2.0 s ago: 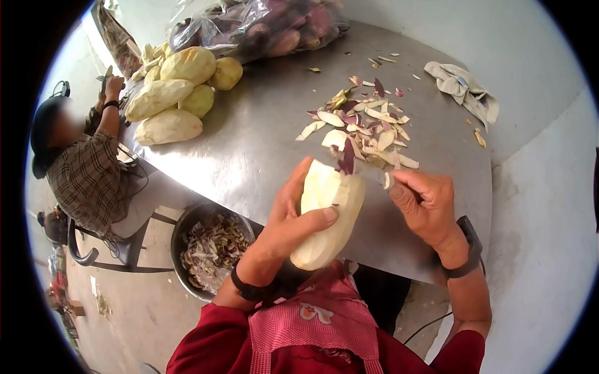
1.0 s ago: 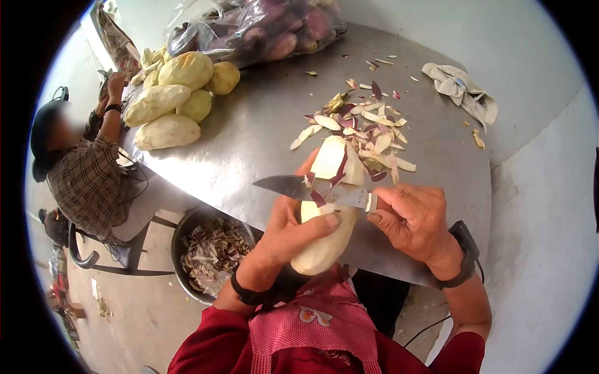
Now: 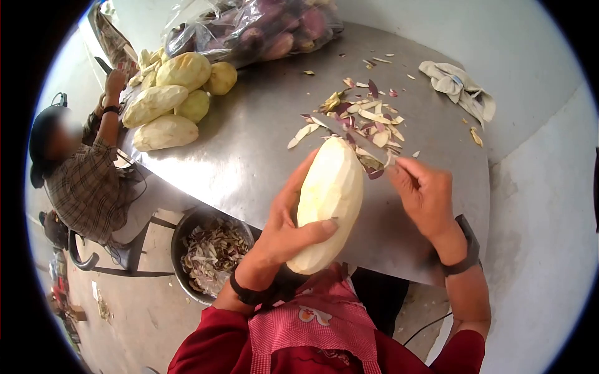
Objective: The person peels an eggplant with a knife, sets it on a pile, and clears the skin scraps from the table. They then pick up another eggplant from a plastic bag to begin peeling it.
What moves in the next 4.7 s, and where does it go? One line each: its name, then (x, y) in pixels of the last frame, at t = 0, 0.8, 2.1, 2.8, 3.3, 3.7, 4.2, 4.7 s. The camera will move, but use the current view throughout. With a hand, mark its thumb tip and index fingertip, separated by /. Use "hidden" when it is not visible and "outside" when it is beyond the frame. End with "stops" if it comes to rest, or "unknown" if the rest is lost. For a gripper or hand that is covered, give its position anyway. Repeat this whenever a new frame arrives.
large peeled eggplant: (328, 203) (320, 203) (316, 196) (319, 192) (349, 183) (304, 168) (313, 179) (352, 159)
kitchen knife with orange handle: (369, 148) (361, 161) (370, 159) (375, 134) (386, 160) (382, 135) (376, 141) (382, 168)
left hand: (336, 223)/(323, 152) (289, 173)/(313, 149) (287, 169)/(306, 151) (287, 164)/(315, 149) (352, 191)/(331, 135) (274, 138)/(304, 124) (278, 157)/(319, 141) (360, 190)/(336, 125)
right hand: (388, 169)/(395, 167) (379, 180)/(387, 176) (381, 181)/(391, 168) (407, 151)/(385, 177) (404, 153)/(382, 188) (410, 161)/(390, 190) (387, 173)/(397, 155) (388, 181)/(391, 160)

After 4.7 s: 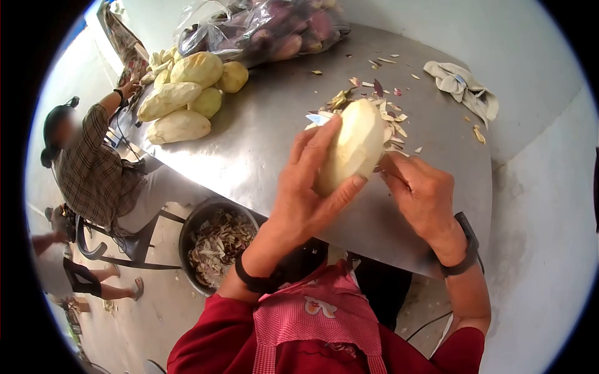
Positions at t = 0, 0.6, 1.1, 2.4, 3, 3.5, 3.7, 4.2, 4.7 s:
large peeled eggplant: (352, 148) (283, 138) (317, 155) (310, 153) (316, 157) (314, 156) (313, 157) (318, 159) (325, 160)
kitchen knife with orange handle: (382, 159) (384, 133) (388, 127) (358, 141) (367, 145) (386, 125) (358, 147) (373, 147) (333, 181)
left hand: (360, 177)/(336, 117) (252, 117)/(286, 103) (287, 125)/(331, 118) (276, 127)/(324, 123) (285, 132)/(334, 125) (280, 131)/(324, 124) (280, 134)/(325, 127) (280, 134)/(327, 128) (285, 139)/(330, 135)
right hand: (388, 171)/(390, 151) (403, 153)/(407, 139) (405, 152)/(391, 157) (378, 172)/(383, 165) (389, 166)/(390, 165) (414, 142)/(397, 172) (397, 157)/(380, 189) (401, 158)/(387, 172) (359, 203)/(367, 188)

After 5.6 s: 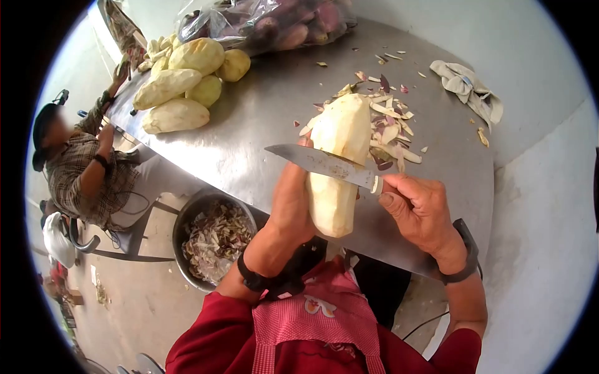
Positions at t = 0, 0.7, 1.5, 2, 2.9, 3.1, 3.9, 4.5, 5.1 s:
large peeled eggplant: (338, 161) (319, 158) (338, 147) (282, 144) (172, 180) (142, 171) (210, 141) (190, 98) (167, 38)
kitchen knife with orange handle: (346, 171) (405, 123) (381, 144) (394, 131) (405, 113) (407, 112) (414, 117) (414, 119) (420, 128)
left hand: (299, 138)/(338, 135) (275, 128)/(332, 126) (328, 141)/(325, 115) (240, 126)/(290, 110) (140, 187)/(169, 165) (114, 186)/(133, 164) (204, 163)/(195, 125) (181, 123)/(160, 82) (160, 54)/(151, 24)
right hand: (376, 195)/(382, 183) (425, 144)/(406, 154) (400, 167)/(391, 175) (409, 154)/(413, 137) (421, 142)/(427, 129) (423, 142)/(427, 131) (426, 145)/(430, 133) (425, 147)/(429, 137) (431, 157)/(434, 147)

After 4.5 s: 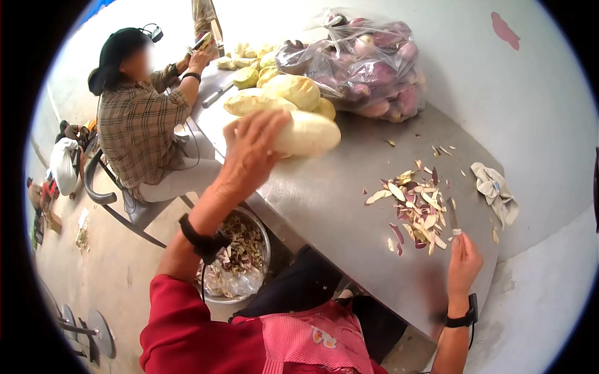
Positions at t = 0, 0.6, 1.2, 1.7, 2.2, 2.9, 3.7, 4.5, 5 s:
large peeled eggplant: (295, 134) (276, 63) (288, 67) (306, 70) (301, 69) stops
kitchen knife with orange handle: (453, 215) (455, 223) (460, 241) (450, 235) (482, 194) (473, 168) (456, 149) (439, 153) (440, 164)
left hand: (280, 152)/(287, 111) (273, 73)/(280, 41) (291, 67)/(294, 50) (329, 76)/(326, 59) (344, 230)/(356, 202) (326, 212)/(338, 196) (329, 215)/(336, 201) stops
right hand: (455, 238)/(459, 231) (457, 246)/(460, 239) (460, 263)/(461, 259) (456, 258)/(456, 250) (492, 212)/(492, 205) (478, 173)/(477, 168) (464, 158)/(463, 152) (451, 167)/(447, 158) (455, 180)/(453, 169)

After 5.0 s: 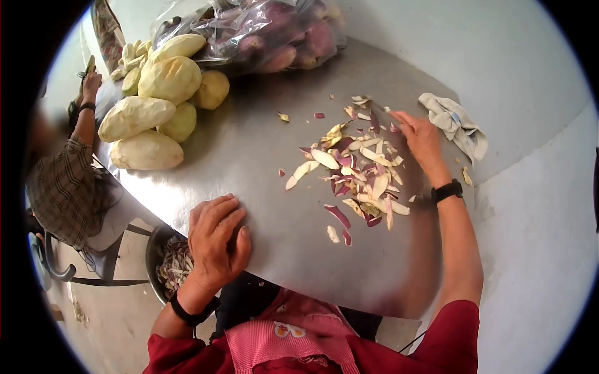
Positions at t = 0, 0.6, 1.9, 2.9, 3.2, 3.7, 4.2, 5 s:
kitchen knife with orange handle: (379, 106) (353, 100) (338, 156) (324, 181) (335, 135) (386, 158) (347, 193) (388, 198)
pile of eggplant peel scraps: (356, 168) (356, 168) (340, 178) (317, 200) (321, 199) (321, 199) (320, 199) (324, 195)
left hand: (241, 227)/(241, 211) (239, 226)/(240, 211) (243, 230)/(231, 194) (263, 239)/(230, 186) (265, 239)/(230, 185) unknown
right hand: (404, 122)/(398, 109) (379, 115)/(373, 104) (368, 174)/(357, 156) (360, 200)/(345, 183) (362, 156)/(351, 139) (415, 182)/(409, 163) (380, 213)/(370, 197) (412, 227)/(405, 209)

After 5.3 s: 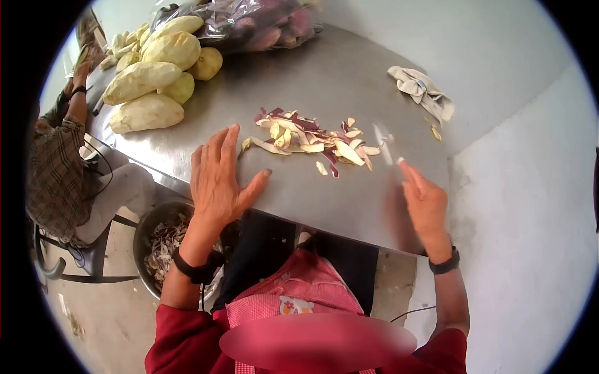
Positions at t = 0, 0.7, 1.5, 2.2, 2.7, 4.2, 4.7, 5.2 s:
kitchen knife with orange handle: (389, 151) (392, 144) (328, 132) (348, 144) (352, 155) (377, 118) stops
pile of eggplant peel scraps: (311, 139) (311, 139) (313, 149) (318, 149) (321, 148) (310, 143) stops
right hand: (411, 182)/(410, 164) (410, 167)/(407, 151) (374, 157)/(364, 141) (390, 166)/(380, 146) (393, 176)/(392, 166) (413, 128)/(405, 125) stops

